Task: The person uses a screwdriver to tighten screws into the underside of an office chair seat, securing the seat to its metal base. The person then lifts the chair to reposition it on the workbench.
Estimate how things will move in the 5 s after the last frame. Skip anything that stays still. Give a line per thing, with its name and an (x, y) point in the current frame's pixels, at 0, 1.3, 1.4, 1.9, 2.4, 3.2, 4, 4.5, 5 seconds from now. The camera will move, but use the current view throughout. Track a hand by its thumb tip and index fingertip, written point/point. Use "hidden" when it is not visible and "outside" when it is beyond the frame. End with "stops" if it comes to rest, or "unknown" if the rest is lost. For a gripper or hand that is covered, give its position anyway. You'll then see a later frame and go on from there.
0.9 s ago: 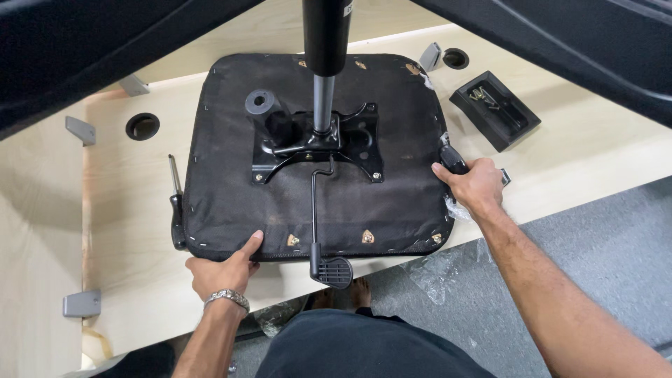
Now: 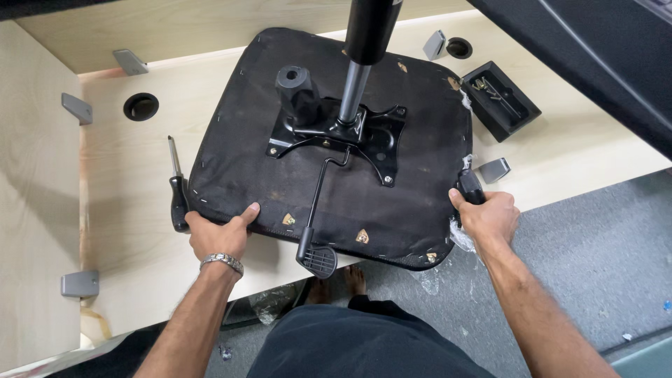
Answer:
black office chair seat with base: (336, 147) (347, 150) (345, 150) (341, 142) (341, 136) (383, 143) (366, 152) (362, 151) (356, 149)
long black-handled screwdriver: (471, 190) (459, 230) (460, 225) (458, 207) (475, 166) (503, 104) (482, 96) (485, 109) (485, 145)
left hand: (256, 208)/(209, 216) (247, 161)/(204, 162) (248, 163)/(203, 164) (272, 152)/(235, 127) (362, 89)/(327, 72) (353, 179)/(308, 159) (353, 214)/(289, 239) (331, 212)/(269, 223) (294, 192)/(247, 184)
right hand: (452, 195)/(466, 207) (439, 236)/(459, 256) (440, 235)/(461, 256) (436, 224)/(468, 229) (465, 163)/(476, 157) (496, 120)/(505, 105) (470, 113)/(486, 103) (472, 127)/(491, 123) (470, 162)/(492, 163)

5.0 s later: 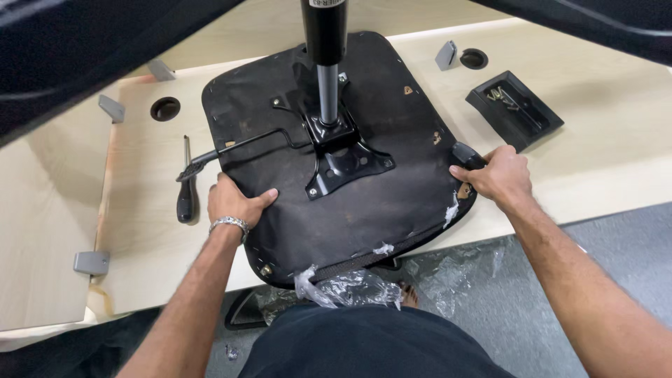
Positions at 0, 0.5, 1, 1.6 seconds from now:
long black-handled screwdriver: (469, 158) (450, 195) (452, 192) (447, 183)
left hand: (275, 195)/(233, 186) (253, 178)/(218, 156) (259, 188)/(217, 170) (266, 206)/(230, 195)
right hand: (453, 175)/(478, 176) (431, 210)/(461, 218) (432, 210)/(463, 214) (428, 200)/(460, 203)

